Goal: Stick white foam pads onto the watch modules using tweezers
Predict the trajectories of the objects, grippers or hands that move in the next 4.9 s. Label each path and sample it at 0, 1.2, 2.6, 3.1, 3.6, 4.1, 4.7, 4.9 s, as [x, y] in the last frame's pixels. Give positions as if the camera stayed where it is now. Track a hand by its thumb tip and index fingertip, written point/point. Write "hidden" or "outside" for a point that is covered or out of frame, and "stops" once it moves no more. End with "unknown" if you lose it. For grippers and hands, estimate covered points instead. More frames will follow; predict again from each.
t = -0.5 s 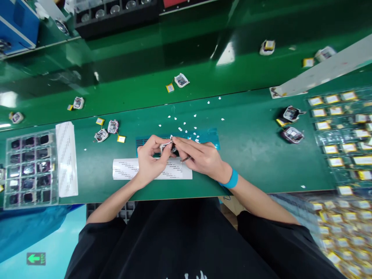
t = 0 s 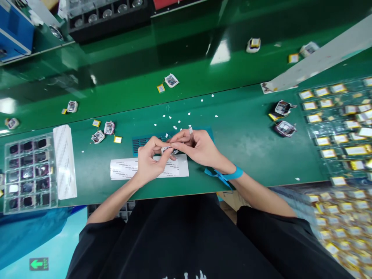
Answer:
white watch module with yellow battery: [169, 150] [172, 167] [175, 167] [175, 167] [174, 167] [154, 152] [157, 150] [157, 148]
metal tweezers: [191, 136] [200, 155] [204, 155] [203, 154] [199, 154] [182, 138] [175, 139] [174, 142]
left hand: [174, 148]/[167, 148] [171, 169]/[179, 165] [180, 175]/[183, 159] [180, 175]/[184, 158] [176, 169]/[181, 157] [152, 153]/[158, 150] [154, 150]/[161, 149] [155, 149]/[161, 148]
right hand: [169, 144]/[170, 145] [194, 154]/[189, 158] [199, 149]/[190, 156] [198, 149]/[187, 156] [193, 150]/[183, 157] [174, 140]/[166, 141] [172, 140]/[165, 140] [168, 143]/[161, 142]

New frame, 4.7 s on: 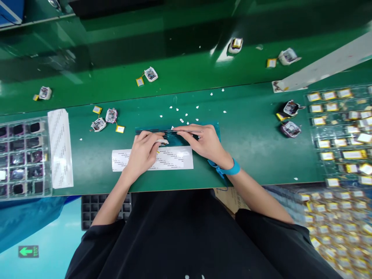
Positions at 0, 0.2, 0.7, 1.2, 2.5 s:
white watch module with yellow battery: [162, 142] [161, 140] [175, 135] [153, 116] [160, 120]
metal tweezers: [183, 131] [180, 135] [191, 117] [192, 128] [184, 142]
left hand: [159, 142]/[166, 142] [159, 141]/[166, 140] [166, 132]/[172, 131] [156, 116]/[152, 120] [165, 121]/[159, 125]
right hand: [179, 132]/[172, 132] [175, 135]/[167, 134] [190, 120]/[181, 114] [186, 130]/[178, 127] [180, 141]/[171, 135]

